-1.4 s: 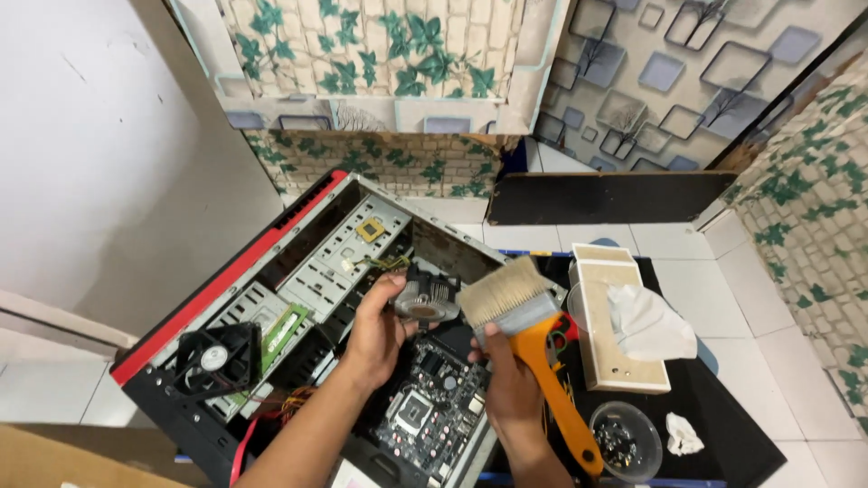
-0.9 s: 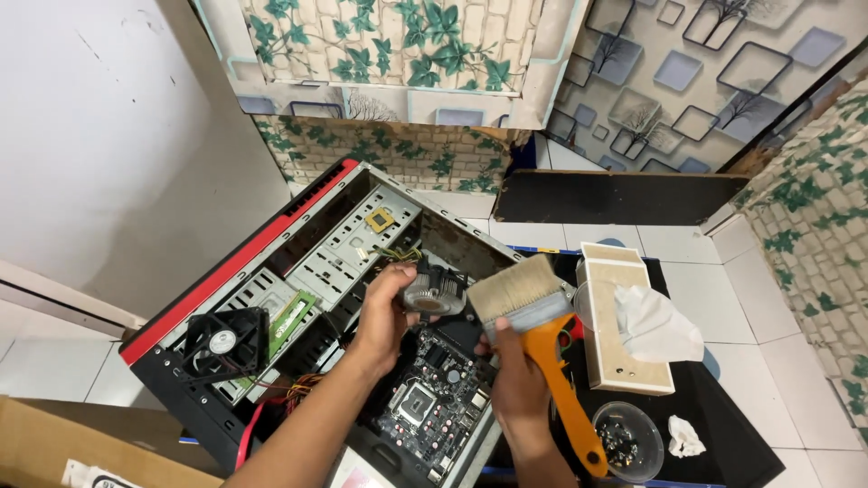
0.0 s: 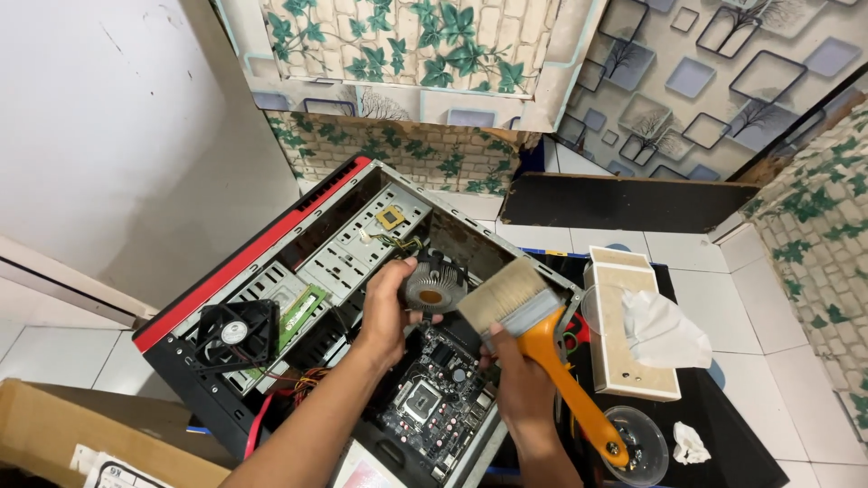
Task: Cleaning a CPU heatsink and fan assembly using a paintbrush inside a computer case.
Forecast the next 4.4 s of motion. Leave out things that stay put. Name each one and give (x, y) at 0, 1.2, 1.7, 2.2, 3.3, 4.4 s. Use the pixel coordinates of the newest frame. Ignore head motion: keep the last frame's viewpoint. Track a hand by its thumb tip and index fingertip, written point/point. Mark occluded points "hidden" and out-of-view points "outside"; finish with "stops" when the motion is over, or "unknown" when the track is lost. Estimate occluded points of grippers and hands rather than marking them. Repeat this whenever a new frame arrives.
round finned CPU heatsink and fan: (434, 286) (436, 286) (440, 286) (438, 282) (437, 275) (451, 294)
orange-handled paintbrush: (537, 339) (550, 341) (540, 339) (541, 340) (548, 339) (555, 343)
left hand: (408, 263)/(425, 274) (400, 262)/(444, 266) (404, 263)/(449, 267) (401, 261)/(439, 261) (398, 256)/(431, 255) (433, 268)/(433, 287)
right hand: (498, 329)/(496, 320) (515, 325)/(500, 325) (499, 329)/(494, 317) (506, 328)/(500, 320) (514, 326)/(505, 320) (525, 321)/(494, 334)

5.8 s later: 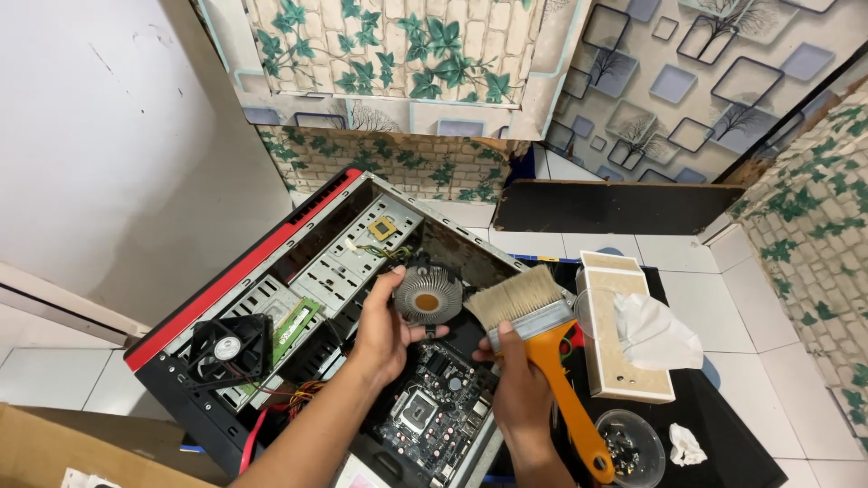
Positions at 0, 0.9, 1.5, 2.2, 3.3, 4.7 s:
left hand: (396, 273)/(425, 274) (388, 269)/(424, 268) (396, 272)/(420, 273) (398, 275)/(427, 282) (408, 275)/(434, 276) (416, 276)/(426, 280)
right hand: (512, 330)/(482, 343) (496, 337)/(494, 323) (526, 329)/(501, 322) (543, 320)/(507, 292) (487, 332)/(489, 317) (492, 328)/(484, 324)

